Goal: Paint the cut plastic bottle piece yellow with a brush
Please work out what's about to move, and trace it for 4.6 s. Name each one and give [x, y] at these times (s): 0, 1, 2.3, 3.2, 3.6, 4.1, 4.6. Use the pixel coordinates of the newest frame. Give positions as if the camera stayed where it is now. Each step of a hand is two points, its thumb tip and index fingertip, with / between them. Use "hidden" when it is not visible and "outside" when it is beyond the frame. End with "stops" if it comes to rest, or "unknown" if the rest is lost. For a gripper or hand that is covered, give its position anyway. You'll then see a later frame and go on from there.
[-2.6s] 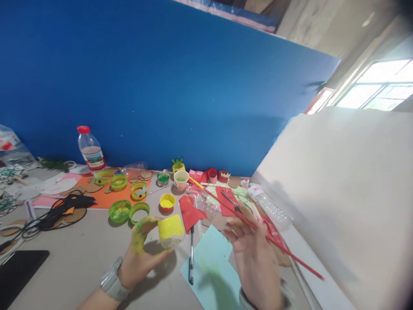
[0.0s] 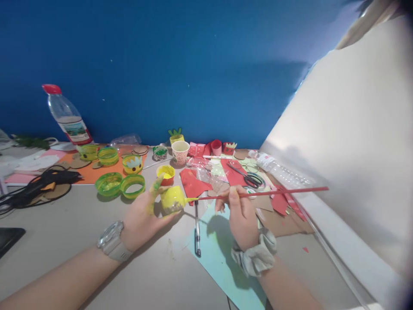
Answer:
long red paintbrush: [252, 195] [250, 202] [255, 204] [260, 219] [258, 224] stops
left hand: [178, 208]/[168, 184] [175, 209]/[169, 188] [174, 208]/[166, 179] [174, 207]/[165, 181] [176, 208]/[164, 181] [176, 208]/[160, 172] [177, 207]/[164, 178]
right hand: [232, 188]/[220, 199] [228, 193]/[216, 203] [226, 196]/[214, 204] [223, 204]/[212, 211] [222, 209]/[211, 215] [219, 211]/[208, 218] [223, 210]/[211, 216]

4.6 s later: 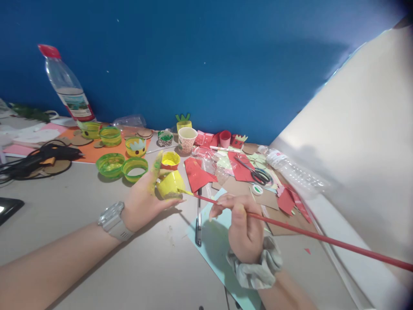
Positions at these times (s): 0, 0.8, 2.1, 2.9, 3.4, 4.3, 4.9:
long red paintbrush: [276, 223] [279, 206] [279, 206] [261, 180] [232, 179] [266, 191] [271, 196]
left hand: [181, 195]/[170, 163] [178, 197]/[165, 155] [180, 198]/[165, 154] [176, 198]/[152, 152] [173, 197]/[147, 150] [178, 192]/[163, 153] [176, 192]/[158, 150]
right hand: [236, 203]/[221, 208] [254, 192]/[238, 200] [251, 192]/[236, 196] [265, 169]/[249, 178] [233, 172]/[221, 181] [242, 181]/[234, 189] [248, 185]/[236, 192]

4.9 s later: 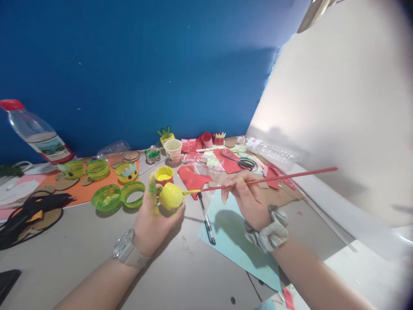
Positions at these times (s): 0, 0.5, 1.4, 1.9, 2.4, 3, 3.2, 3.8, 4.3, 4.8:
yellow-painted plastic bottle piece: [171, 196] [173, 197] [174, 198] [175, 199] [189, 218] [188, 203] [179, 197] stops
long red paintbrush: [255, 182] [250, 178] [245, 177] [252, 174] [216, 208] [216, 199] [258, 183] [253, 181] [260, 186] [257, 182]
left hand: [180, 204]/[153, 171] [181, 206]/[152, 173] [181, 207]/[150, 175] [180, 210]/[154, 180] [191, 230]/[164, 196] [189, 213]/[167, 178] [182, 207]/[160, 174] [183, 204]/[166, 171] [183, 203]/[163, 171] [182, 206]/[154, 174]
right hand: [236, 179]/[229, 187] [235, 174]/[231, 183] [238, 170]/[232, 181] [234, 169]/[229, 179] [202, 242]/[191, 188] [205, 210]/[201, 175] [238, 175]/[221, 169] [236, 178]/[224, 190] [236, 182]/[224, 194] [243, 178]/[231, 190]

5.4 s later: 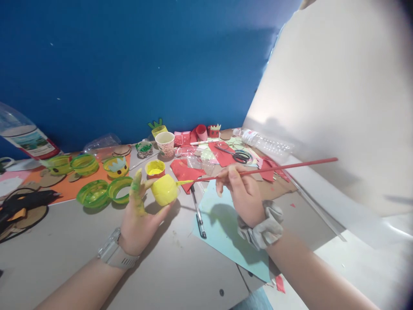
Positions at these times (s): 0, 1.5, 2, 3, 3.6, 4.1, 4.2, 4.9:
yellow-painted plastic bottle piece: [165, 190] [154, 188] stops
long red paintbrush: [252, 171] [201, 114] [201, 125] [203, 90] [199, 97] [204, 85] [213, 76] [220, 67]
left hand: [169, 200]/[142, 169] [156, 200]/[131, 179] [154, 199]/[130, 182] [151, 195]/[110, 172] [153, 198]/[121, 174] [151, 197]/[113, 173] [154, 199]/[114, 174] [152, 196]/[118, 172]
right hand: [230, 168]/[218, 179] [147, 130]/[175, 161] [148, 133]/[171, 163] [168, 105]/[179, 138] [170, 100]/[178, 137] [173, 102]/[186, 135] [175, 95]/[186, 132] [175, 97]/[189, 130]

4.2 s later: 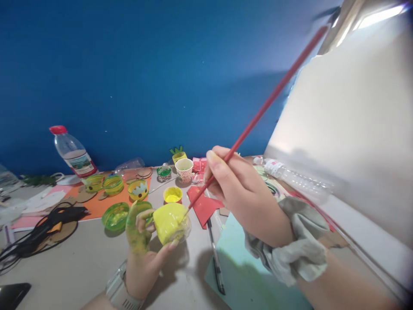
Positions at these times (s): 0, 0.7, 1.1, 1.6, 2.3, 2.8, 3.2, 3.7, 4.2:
long red paintbrush: [240, 140] [247, 135] [238, 138] [234, 139] [199, 220] [196, 221] [207, 223] [235, 181] [232, 185]
left hand: [171, 234]/[139, 203] [170, 232]/[142, 202] [172, 234]/[139, 204] [174, 236]/[138, 203] [171, 234]/[137, 200] [174, 233]/[138, 198] [176, 232]/[149, 203] [178, 233]/[155, 210] [178, 234]/[153, 205]
right hand: [204, 153]/[211, 183] [205, 154]/[215, 183] [201, 156]/[212, 182] [202, 160]/[214, 183] [183, 239]/[166, 187] [183, 225]/[165, 194] [190, 206]/[167, 191] [191, 195]/[211, 220] [190, 202]/[205, 228]

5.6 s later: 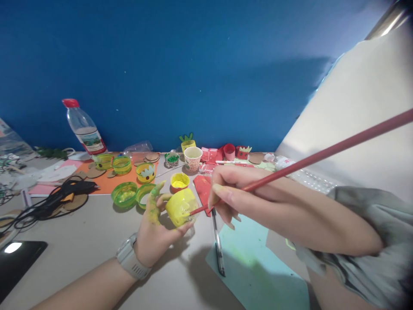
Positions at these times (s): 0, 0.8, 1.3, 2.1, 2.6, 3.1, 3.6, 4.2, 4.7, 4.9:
long red paintbrush: [271, 177] [282, 178] [271, 194] [271, 193] [278, 185] [274, 184] [278, 177] [272, 191] [276, 176] [276, 175]
right hand: [216, 188]/[231, 214] [228, 184]/[245, 207] [222, 196]/[236, 213] [223, 196]/[240, 214] [222, 189]/[241, 208] [222, 190]/[239, 210] [229, 188]/[245, 204] [220, 193]/[238, 213] [226, 186]/[246, 201] [227, 183]/[246, 199]

